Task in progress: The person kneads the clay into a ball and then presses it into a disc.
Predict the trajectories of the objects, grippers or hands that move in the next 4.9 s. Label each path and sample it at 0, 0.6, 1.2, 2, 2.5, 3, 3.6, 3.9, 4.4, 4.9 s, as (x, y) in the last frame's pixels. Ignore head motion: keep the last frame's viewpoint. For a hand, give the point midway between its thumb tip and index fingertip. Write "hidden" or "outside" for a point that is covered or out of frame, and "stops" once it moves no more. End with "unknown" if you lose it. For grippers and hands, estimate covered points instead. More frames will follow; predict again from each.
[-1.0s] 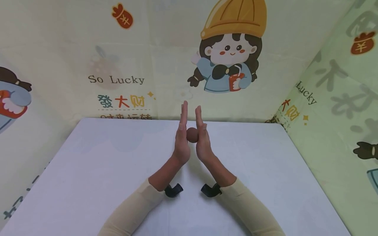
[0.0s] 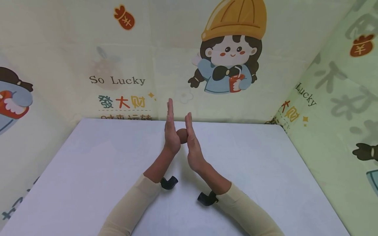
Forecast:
brown clay ball: (182, 136) (186, 138) (195, 138) (199, 136) (194, 135) (185, 136) (182, 134) (183, 134) (190, 135) (199, 135)
left hand: (169, 107) (176, 112) (189, 118) (193, 119) (186, 114) (173, 107) (170, 106) (173, 107) (181, 111) (192, 117)

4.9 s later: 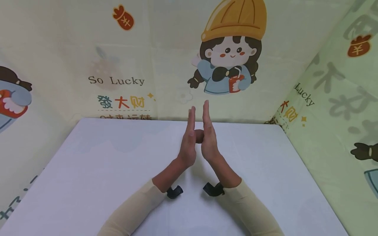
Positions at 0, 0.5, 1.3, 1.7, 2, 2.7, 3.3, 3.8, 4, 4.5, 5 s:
brown clay ball: (199, 136) (199, 137) (186, 136) (182, 136) (182, 136) (188, 136) (196, 138) (201, 139) (202, 138) (199, 138) (192, 138)
left hand: (192, 119) (193, 121) (174, 109) (169, 107) (169, 108) (178, 112) (189, 118) (197, 122) (197, 123) (193, 121) (183, 115)
right hand: (208, 111) (208, 111) (191, 120) (188, 123) (188, 123) (194, 121) (202, 115) (209, 110) (209, 110) (206, 112) (198, 117)

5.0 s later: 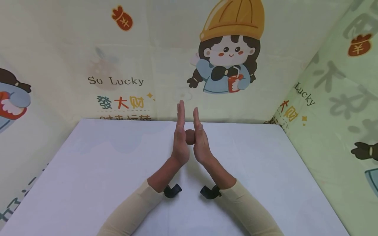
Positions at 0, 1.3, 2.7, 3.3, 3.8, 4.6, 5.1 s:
brown clay ball: (190, 137) (182, 134) (199, 135) (188, 135) (182, 135) (196, 137) (199, 136)
left hand: (181, 113) (171, 106) (193, 118) (176, 109) (169, 105) (190, 116) (194, 120)
right hand: (197, 116) (188, 120) (207, 108) (195, 117) (188, 122) (202, 112) (208, 109)

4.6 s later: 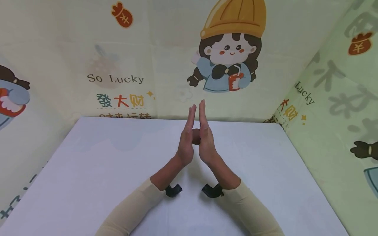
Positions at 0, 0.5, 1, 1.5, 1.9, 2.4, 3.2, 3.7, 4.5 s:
brown clay ball: (196, 136) (200, 136) (199, 137) (201, 144) hidden hidden hidden hidden hidden
left hand: (190, 116) (195, 119) (196, 118) (195, 122) (190, 129) (183, 133) (181, 135) unknown
right hand: (203, 112) (208, 109) (202, 112) (200, 119) (199, 135) (196, 145) (188, 146) stops

